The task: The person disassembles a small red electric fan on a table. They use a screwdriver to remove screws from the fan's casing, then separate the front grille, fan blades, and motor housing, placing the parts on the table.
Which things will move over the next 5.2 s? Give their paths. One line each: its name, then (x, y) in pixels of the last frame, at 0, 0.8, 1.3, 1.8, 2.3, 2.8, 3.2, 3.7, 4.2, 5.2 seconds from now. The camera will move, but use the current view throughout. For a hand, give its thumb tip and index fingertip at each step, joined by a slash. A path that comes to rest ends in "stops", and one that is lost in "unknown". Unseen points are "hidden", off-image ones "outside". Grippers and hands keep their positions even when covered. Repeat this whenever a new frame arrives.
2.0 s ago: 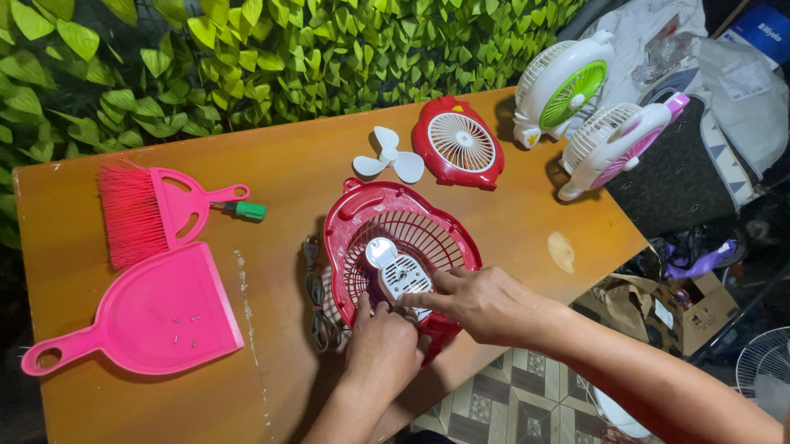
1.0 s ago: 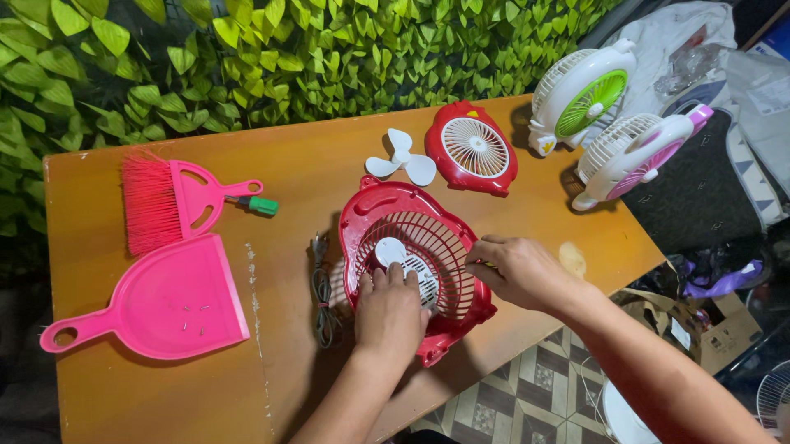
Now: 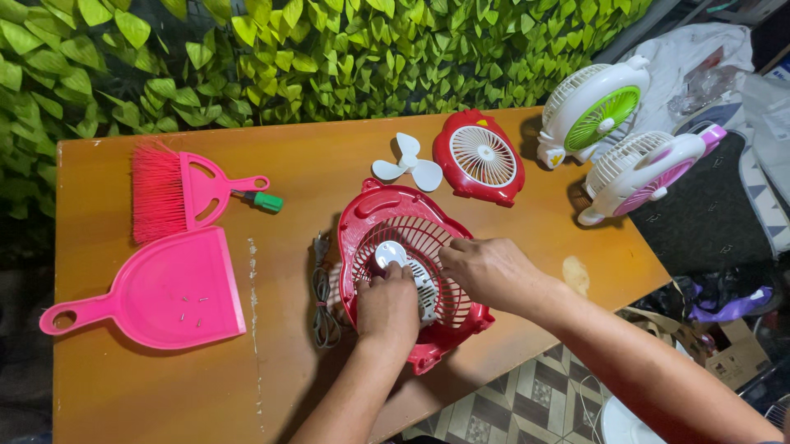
left hand: (403, 300)/(400, 276) (438, 283)/(445, 278) (435, 279)/(445, 274) (446, 283)/(450, 273) (444, 278)/(449, 273) (442, 279)/(452, 268) (438, 284)/(451, 268) (438, 280)/(446, 271) (448, 274)/(453, 271) (443, 277)/(446, 269)
right hand: (447, 272)/(455, 265) (447, 263)/(426, 218) (454, 269)/(462, 260) (465, 278)/(455, 267) (458, 272)/(454, 258) (462, 270)/(448, 253) (464, 281)/(451, 267) (464, 275)/(450, 261) (455, 272)/(467, 259) (460, 276)/(462, 263)

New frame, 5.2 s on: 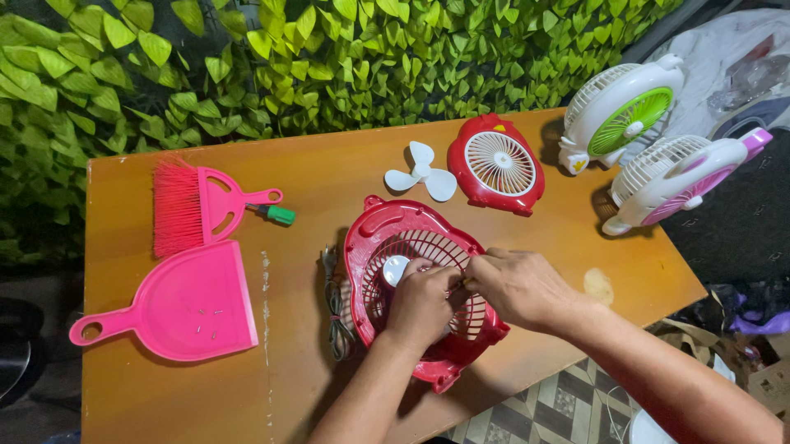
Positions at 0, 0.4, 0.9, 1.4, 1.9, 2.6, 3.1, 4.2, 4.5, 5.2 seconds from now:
yellow and black screwdriver: (462, 284) (462, 283) (462, 281) (464, 285) (465, 284) (463, 289) (462, 286) (439, 303) (439, 302) hidden
left hand: (457, 292)/(461, 283) (463, 294)/(465, 284) (459, 290)/(462, 279) (455, 297)/(464, 283) (465, 293)/(467, 279) (455, 295)/(465, 281) (424, 304)/(440, 260) (393, 305)/(392, 281) (378, 304)/(350, 255) (387, 308)/(366, 258)
right hand: (474, 293)/(477, 279) (477, 296)/(467, 286) (471, 292)/(476, 272) (480, 293)/(466, 275) (482, 287)/(470, 271) (469, 304)/(468, 283) (478, 296)/(466, 279) (451, 313)/(451, 298) (451, 313)/(448, 296) (454, 323)/(420, 296)

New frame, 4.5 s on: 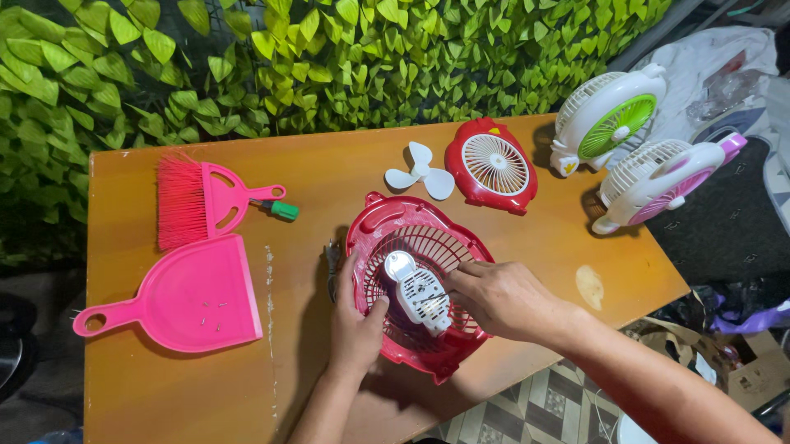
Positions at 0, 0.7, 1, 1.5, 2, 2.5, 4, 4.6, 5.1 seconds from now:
yellow and black screwdriver: (443, 294) hidden hidden hidden hidden (428, 306) (442, 298) (439, 300) (437, 301)
left hand: (383, 297)/(357, 249) (391, 301)/(372, 252) (397, 302)/(377, 256) (421, 301)/(427, 298) (441, 306)/(439, 303) (440, 309)/(442, 300) (445, 305)/(445, 297) (443, 310)/(442, 304) (443, 308)/(441, 297)
right hand: (455, 304)/(452, 287) (458, 315)/(425, 288) (449, 304)/(430, 287) (438, 298)/(451, 277) (446, 306)/(450, 292) (438, 310)/(453, 289) (454, 312)/(453, 291) (455, 318)/(442, 310) (446, 312)/(454, 292)

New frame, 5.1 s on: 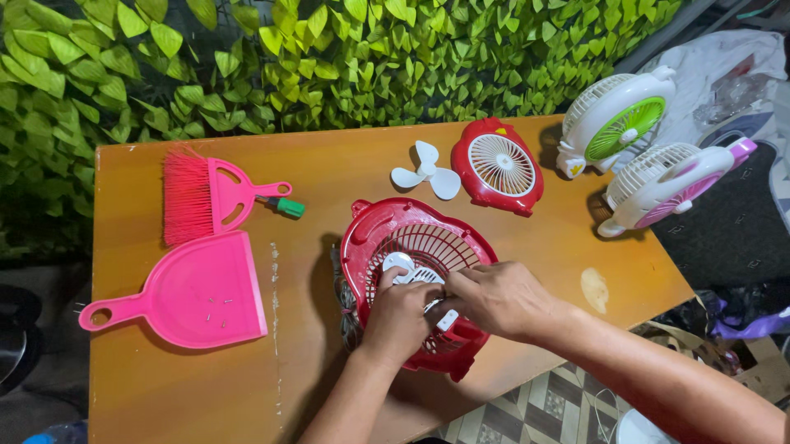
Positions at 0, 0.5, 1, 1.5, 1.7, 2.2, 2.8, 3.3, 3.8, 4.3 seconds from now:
yellow and black screwdriver: (438, 301) hidden hidden hidden hidden hidden hidden (503, 249) (498, 240) (498, 240)
left hand: (444, 307)/(442, 296) (439, 303)/(440, 300) (442, 307)/(441, 299) (402, 283)/(421, 264) (390, 274)/(402, 255) (392, 284)/(400, 269) (397, 319)/(423, 253) (401, 298)/(428, 269) (405, 303)/(426, 273) (394, 284)/(422, 247)
right hand: (447, 311)/(455, 292) (454, 313)/(437, 300) (453, 313)/(431, 292) (443, 301)/(433, 285) (439, 311)/(426, 286) (434, 313)/(422, 284) (496, 286)/(483, 275) (512, 260)/(513, 245) (417, 333)/(440, 270) (419, 327)/(439, 279)

